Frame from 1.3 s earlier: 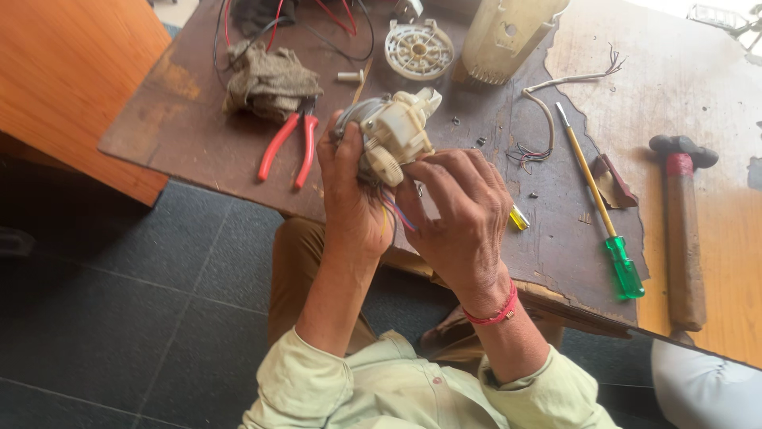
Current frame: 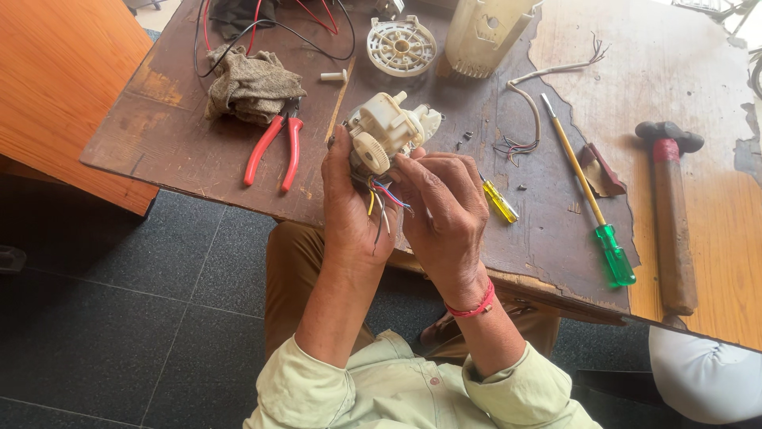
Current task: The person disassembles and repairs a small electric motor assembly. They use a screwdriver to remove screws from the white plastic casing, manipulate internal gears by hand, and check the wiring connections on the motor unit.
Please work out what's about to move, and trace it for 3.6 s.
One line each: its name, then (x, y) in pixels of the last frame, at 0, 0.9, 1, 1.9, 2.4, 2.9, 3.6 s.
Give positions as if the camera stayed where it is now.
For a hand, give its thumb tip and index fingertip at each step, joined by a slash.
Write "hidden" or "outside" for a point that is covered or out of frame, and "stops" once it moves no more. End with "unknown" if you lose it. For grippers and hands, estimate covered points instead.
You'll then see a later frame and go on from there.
small electric motor with white plastic gear casing: (386, 135) (390, 141) (377, 144) (374, 143) (373, 143) (408, 143) (418, 137)
long screwdriver with green handle: (588, 194) (588, 194) (588, 192) (672, 193) (578, 208) (597, 216) (597, 216)
left hand: (330, 133)/(372, 118) (335, 126)/(376, 118) (322, 127)/(364, 116) (328, 134)/(355, 117) (324, 130)/(358, 117) (357, 124)/(382, 119) (395, 131)/(373, 103)
right hand: (404, 184)/(405, 157) (492, 202)/(497, 184) (577, 224)/(596, 209) outside/(750, 273) (604, 272)/(624, 263) (429, 183)/(450, 122) (434, 160)/(445, 133)

